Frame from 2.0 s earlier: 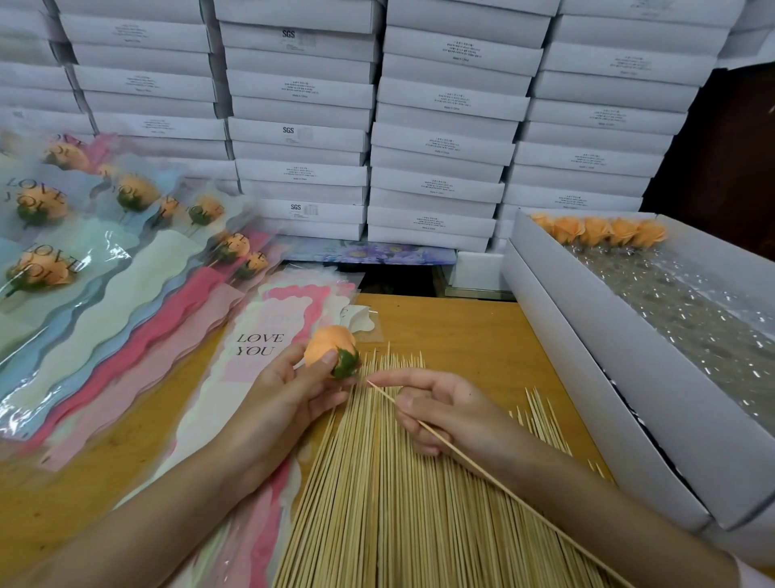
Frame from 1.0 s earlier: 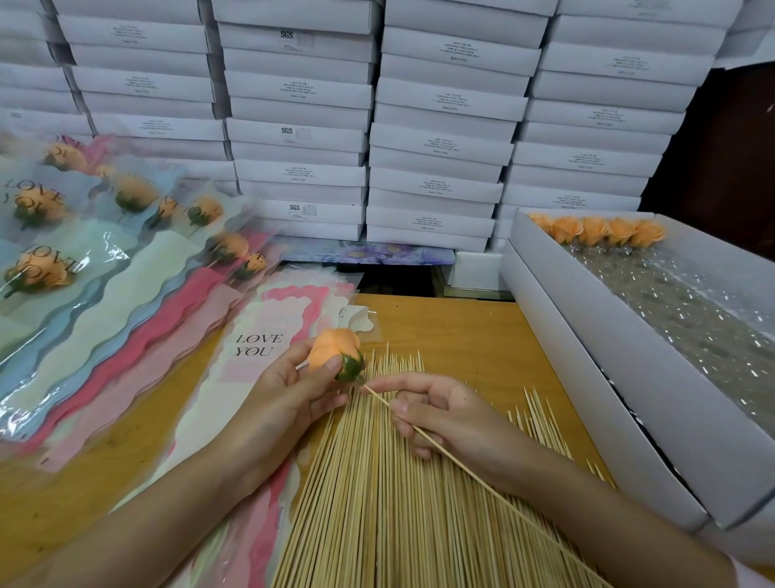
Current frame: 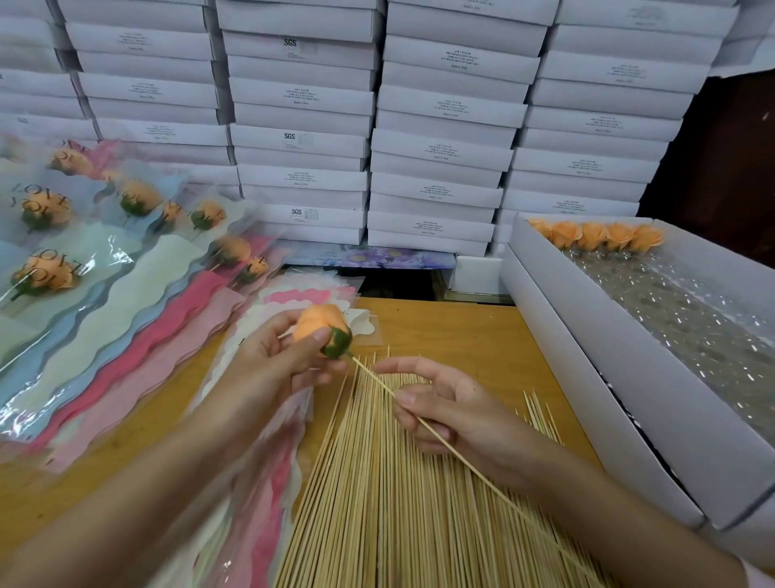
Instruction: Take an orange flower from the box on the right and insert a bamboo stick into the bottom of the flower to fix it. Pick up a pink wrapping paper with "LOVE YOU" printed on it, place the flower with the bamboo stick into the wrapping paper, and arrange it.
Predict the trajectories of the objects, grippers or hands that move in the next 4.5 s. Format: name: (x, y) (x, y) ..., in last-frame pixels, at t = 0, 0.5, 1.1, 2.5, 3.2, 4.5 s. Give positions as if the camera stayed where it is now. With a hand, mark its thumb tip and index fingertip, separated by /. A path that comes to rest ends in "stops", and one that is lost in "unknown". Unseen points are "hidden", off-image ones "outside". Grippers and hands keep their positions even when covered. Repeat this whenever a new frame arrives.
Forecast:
orange rose head: (323, 330) (240, 263) (342, 211) (367, 201) (437, 203) (584, 79)
bamboo stick: (466, 462) (378, 405) (415, 375) (429, 370) (454, 372) (463, 255)
pale LOVE YOU wrapping sleeve: (220, 414) (220, 414) (204, 444) (287, 448) (330, 534) (336, 568)
left hand: (325, 334)/(330, 317) (225, 273)/(243, 275) (251, 358)/(228, 331) (294, 356)/(320, 311) (354, 394)/(366, 358) (348, 380)/(352, 373)
right hand: (392, 397)/(370, 371) (382, 419)/(364, 426) (412, 380)/(389, 376) (418, 367)/(401, 365) (445, 351)/(429, 344) (459, 259)/(455, 249)

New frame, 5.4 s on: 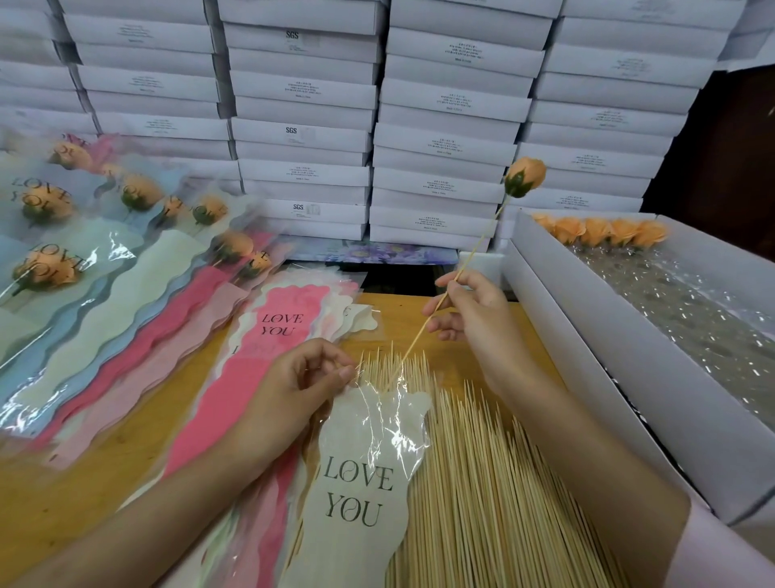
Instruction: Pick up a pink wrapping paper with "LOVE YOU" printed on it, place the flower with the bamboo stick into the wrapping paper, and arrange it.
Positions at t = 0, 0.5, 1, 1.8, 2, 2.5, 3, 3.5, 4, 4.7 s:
orange rose head: (524, 177) (438, 216) (461, 210) (486, 216) (471, 223) (427, 270) (414, 295) (414, 297) (424, 309) (404, 327)
bamboo stick: (455, 279) (392, 350) (393, 352) (412, 358) (403, 367) (369, 417) (365, 425) (363, 429) (363, 436) (371, 450)
pale LOVE YOU wrapping sleeve: (343, 558) (333, 555) (336, 540) (332, 555) (332, 557) (335, 549) (330, 546) (328, 546) (317, 550) (327, 548)
left hand: (351, 368)/(351, 369) (344, 361)/(338, 364) (370, 391)/(367, 376) (387, 433)/(372, 409) (387, 432)/(376, 406) (375, 425)/(380, 393) (376, 416)/(381, 391) (375, 414)/(385, 390) (380, 432)/(384, 409) (371, 417)/(381, 399)
right hand: (451, 283)/(436, 283) (392, 322)/(390, 332) (396, 319)/(400, 314) (453, 268)/(466, 233) (444, 276)/(450, 242) (428, 298)/(405, 296) (413, 311)/(391, 333) (445, 285)/(447, 282) (422, 303)/(420, 283) (400, 317)/(405, 303)

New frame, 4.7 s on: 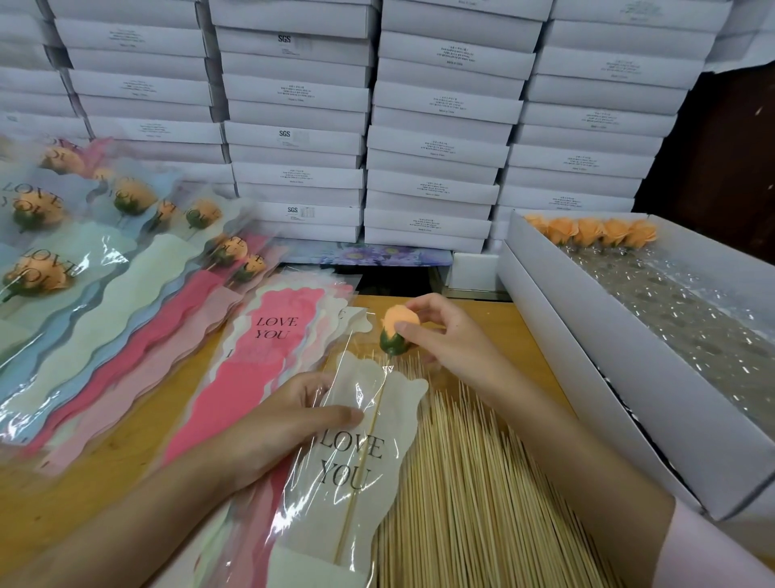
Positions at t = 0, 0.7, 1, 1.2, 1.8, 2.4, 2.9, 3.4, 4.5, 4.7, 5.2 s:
orange rose head: (398, 329) (383, 345) (377, 357) (375, 360) (361, 366) (350, 375) (337, 400) (354, 386) (352, 404) (351, 406) (343, 423)
bamboo stick: (366, 452) (338, 463) (330, 473) (325, 477) (313, 483) (301, 490) (288, 512) (296, 496) (295, 487) stops
pale LOVE YOU wrapping sleeve: (322, 552) (292, 555) (290, 556) (284, 559) (279, 559) (270, 557) (266, 558) (275, 521) (280, 509) stops
left hand: (365, 419)/(375, 401) (356, 381)/(369, 392) (357, 372)/(350, 391) (340, 361)/(373, 378) (332, 358)/(362, 380) (328, 360)/(356, 380) (326, 355)/(346, 368) (340, 361)/(360, 366) (368, 377)/(375, 383) (364, 377)/(379, 375) (362, 382)/(379, 375)
right hand: (394, 319)/(399, 305) (386, 334)/(390, 331) (381, 340)/(381, 339) (379, 342)/(379, 341) (371, 323)/(360, 339) (361, 370)/(376, 372) (351, 365)/(366, 371) (366, 355)/(386, 360) (366, 370)/(372, 363) (366, 375)/(377, 372) (365, 368)/(380, 368)

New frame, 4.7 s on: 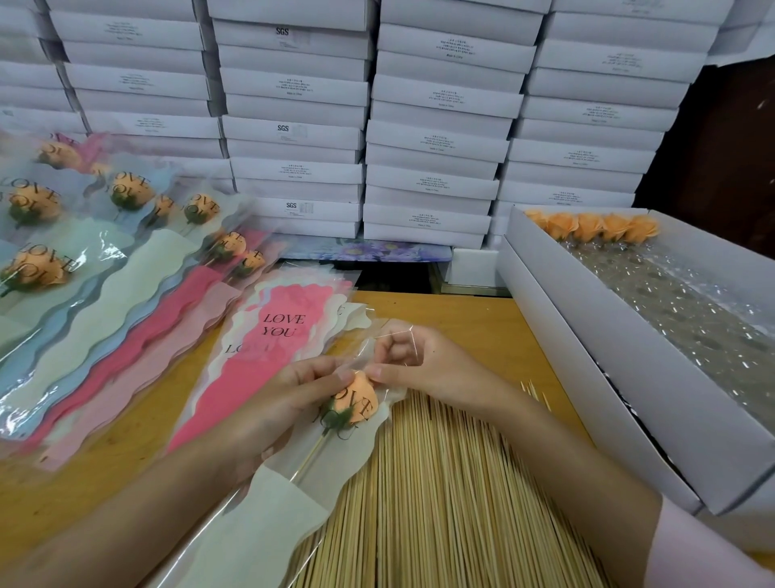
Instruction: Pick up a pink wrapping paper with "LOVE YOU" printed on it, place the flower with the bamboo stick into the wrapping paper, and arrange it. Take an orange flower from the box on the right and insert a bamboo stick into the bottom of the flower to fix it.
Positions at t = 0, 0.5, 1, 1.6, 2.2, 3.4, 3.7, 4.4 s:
orange rose head: (350, 401) (342, 418) (343, 416) (395, 371) hidden hidden hidden (15, 111)
bamboo stick: (294, 481) (294, 478) (298, 479) (357, 412) hidden hidden hidden hidden
pale LOVE YOU wrapping sleeve: (279, 503) (279, 503) (279, 501) (305, 469) hidden hidden hidden hidden
left hand: (363, 372)/(377, 370) (361, 377)/(378, 370) (365, 373)/(373, 363) (356, 437)/(377, 323) unknown
right hand: (365, 370)/(375, 367) (364, 363)/(379, 363) (391, 319)/(388, 339) (446, 302)/(437, 319) unknown

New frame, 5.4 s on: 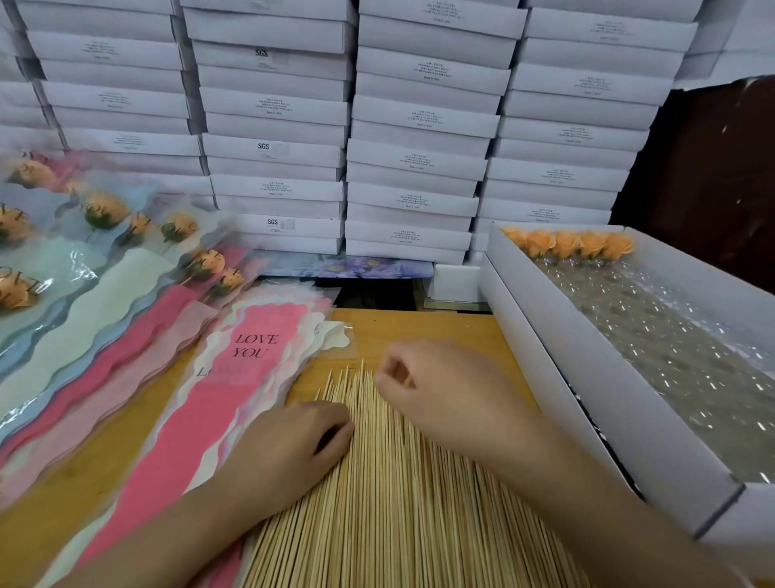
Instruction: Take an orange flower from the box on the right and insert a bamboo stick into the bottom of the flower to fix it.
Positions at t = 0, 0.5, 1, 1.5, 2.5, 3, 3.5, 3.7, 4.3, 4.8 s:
orange rose head: (539, 244) (539, 244) hidden hidden (562, 205) (472, 315) (371, 373) (363, 387) (318, 359) (324, 363)
left hand: (357, 420)/(337, 445) (356, 417)/(338, 440) (355, 418)/(340, 441) (355, 418)/(333, 440) (355, 418)/(336, 441) (355, 413)/(331, 441) (342, 399)/(351, 356) (361, 416)/(366, 363) (328, 381)/(330, 358) (329, 378)/(331, 351)
right hand: (371, 371)/(377, 388) (536, 231)/(549, 242) (533, 253)/(527, 243) (544, 256)/(528, 234) (560, 201)/(555, 200) (460, 325)/(436, 314) (375, 382)/(359, 366) (370, 394)/(354, 379) (365, 411)/(375, 374) (389, 407)/(376, 372)

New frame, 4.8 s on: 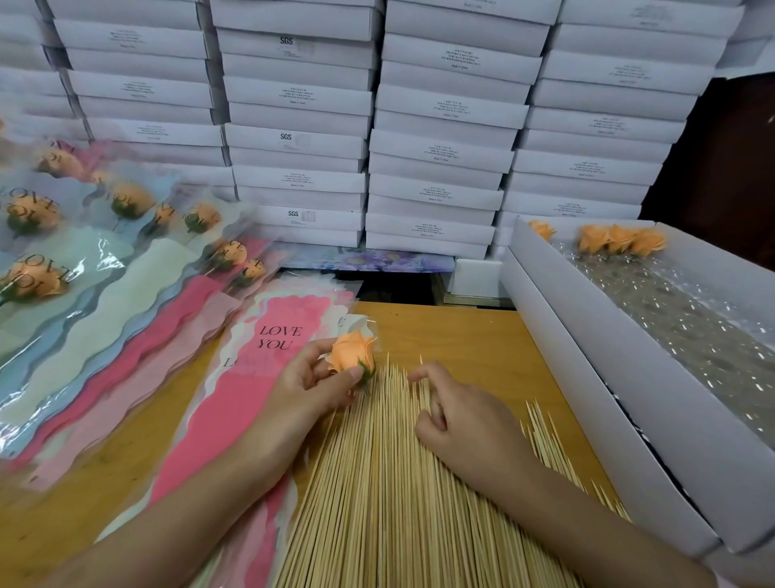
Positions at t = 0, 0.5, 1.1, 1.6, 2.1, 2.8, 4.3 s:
bamboo stick: (434, 467) (434, 451) (425, 450) (467, 484) (463, 488) stops
right hand: (417, 402)/(404, 367) (424, 382)/(419, 338) (427, 364)/(441, 309) (389, 404)/(363, 381) (386, 408)/(358, 395) (385, 407)/(359, 396) (388, 407)/(369, 387)

